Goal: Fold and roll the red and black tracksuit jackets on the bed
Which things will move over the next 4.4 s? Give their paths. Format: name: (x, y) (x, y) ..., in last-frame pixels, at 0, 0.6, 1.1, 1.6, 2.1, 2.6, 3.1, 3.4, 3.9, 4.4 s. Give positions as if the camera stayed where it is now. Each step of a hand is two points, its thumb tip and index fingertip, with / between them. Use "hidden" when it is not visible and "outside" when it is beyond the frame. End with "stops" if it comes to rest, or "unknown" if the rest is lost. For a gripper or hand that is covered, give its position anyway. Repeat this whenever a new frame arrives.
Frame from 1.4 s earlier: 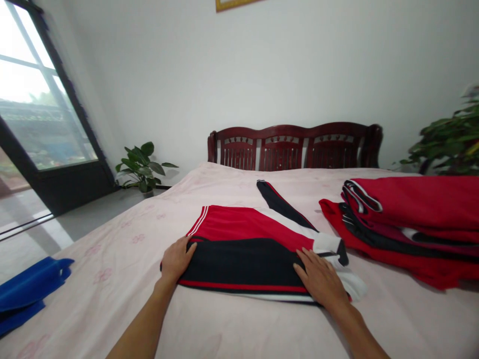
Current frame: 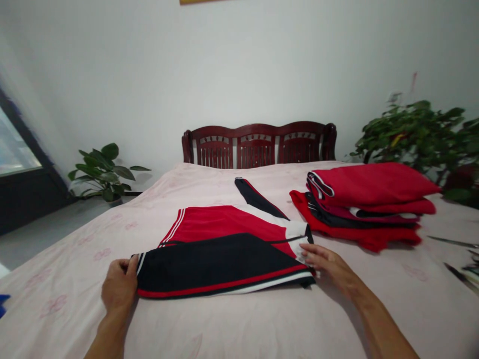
left hand: (137, 255)/(132, 265) (134, 255)/(131, 265) (141, 251)/(136, 259) (146, 251)/(142, 254) (147, 254)/(149, 260) (145, 261)/(149, 260) stops
right hand: (307, 255)/(301, 245) (307, 262)/(294, 243) (308, 263)/(296, 255) (315, 267)/(300, 252) (315, 251)/(316, 246) (314, 251)/(311, 247) stops

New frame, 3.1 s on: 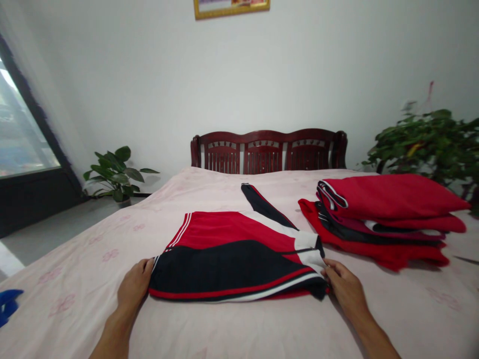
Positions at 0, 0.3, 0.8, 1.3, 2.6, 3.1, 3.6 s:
red, black and white tracksuit jacket: (240, 255) (241, 256) (240, 256) (240, 256) (240, 256) (241, 256) (240, 265)
left hand: (151, 268)/(156, 264) (150, 269)/(155, 264) (150, 268)/(155, 264) (151, 267)/(155, 264) (149, 271)/(155, 263) (151, 270)/(164, 257) (162, 263)/(156, 276)
right hand: (326, 266)/(322, 260) (326, 266)/(322, 260) (326, 266)/(322, 260) (326, 266)/(321, 260) (327, 264)/(324, 258) (322, 258)/(332, 257) (327, 266)/(324, 257)

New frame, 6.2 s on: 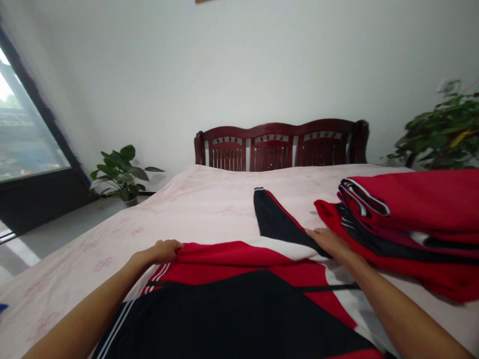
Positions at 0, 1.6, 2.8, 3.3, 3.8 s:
red, black and white tracksuit jacket: (251, 294) (253, 296) (262, 303) (263, 306) (255, 307)
left hand: (171, 257)/(179, 258) (215, 262)/(222, 255) (264, 242)/(261, 252) (250, 301)/(257, 286) (222, 241)/(230, 235)
right hand: (307, 228)/(310, 236) (296, 229)/(298, 231) (327, 263)/(312, 257) (324, 257)/(310, 252) (328, 262)/(326, 261)

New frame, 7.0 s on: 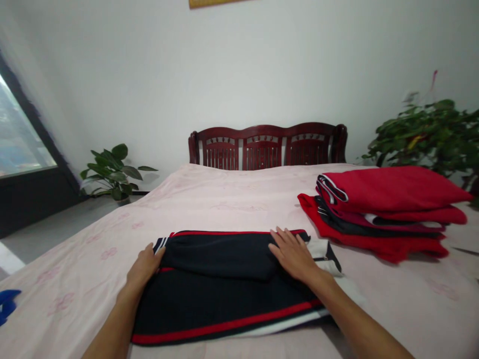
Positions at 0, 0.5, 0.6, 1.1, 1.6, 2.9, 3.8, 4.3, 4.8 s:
left hand: (163, 245)/(154, 245) (166, 235)/(160, 239) (166, 228)/(158, 229) (192, 240)/(194, 231) (262, 279)/(272, 273) (248, 265)/(254, 264) (253, 271)/(262, 274) (257, 278)/(266, 280) (264, 278)/(269, 283)
right hand: (272, 246)/(272, 232) (271, 256)/(270, 243) (272, 254)/(272, 241) (271, 253)/(269, 238) (301, 239)/(299, 230) (307, 230)/(298, 224) (292, 220)/(293, 220) (299, 228)/(298, 227) (285, 233)/(284, 225)

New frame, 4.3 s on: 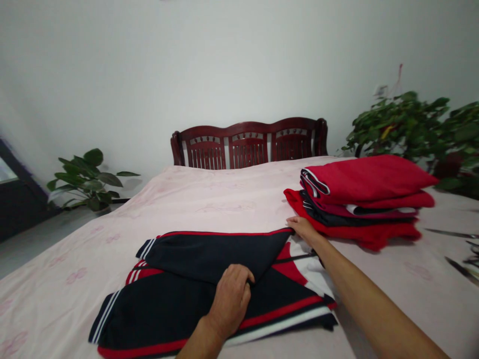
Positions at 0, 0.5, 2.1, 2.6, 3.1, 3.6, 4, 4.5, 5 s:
red, black and white tracksuit jacket: (225, 285) (224, 286) (229, 280) (227, 281) (230, 280) (227, 282) (227, 281) (237, 280) (248, 283)
right hand: (286, 224)/(285, 223) (271, 232)/(271, 223) (268, 248)/(270, 235) (242, 271)/(242, 250) (254, 263)/(257, 245) (255, 263)/(257, 246) (243, 263)/(234, 247) (206, 241)/(197, 237) (223, 234)/(222, 241)

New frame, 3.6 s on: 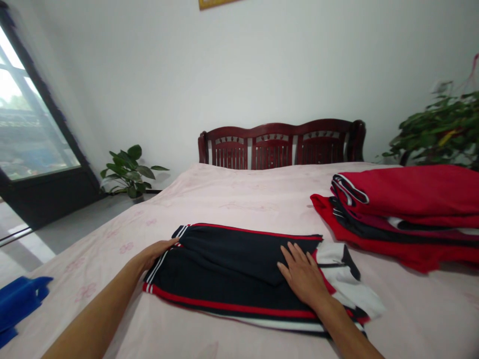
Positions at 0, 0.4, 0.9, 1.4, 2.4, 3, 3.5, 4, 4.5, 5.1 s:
red, black and white tracksuit jacket: (251, 276) (252, 275) (262, 276) (276, 279) (279, 281) (284, 277) (284, 280) (283, 279) (282, 280) (272, 276)
left hand: (183, 239)/(182, 251) (187, 238)/(184, 244) (209, 227)/(211, 222) (252, 295)/(258, 263) (219, 302)/(238, 283) (280, 325)/(283, 296) (263, 340)/(268, 295) (230, 230)/(229, 231) (220, 208)/(222, 209) (235, 257)/(236, 249)
right hand: (279, 263)/(281, 247) (268, 261)/(259, 244) (233, 235)/(224, 230) (250, 230)/(248, 237) (238, 240)/(247, 231) (269, 235)/(272, 222) (236, 236)/(232, 234) (228, 288)/(227, 263) (233, 312)/(225, 281) (244, 263)/(249, 246)

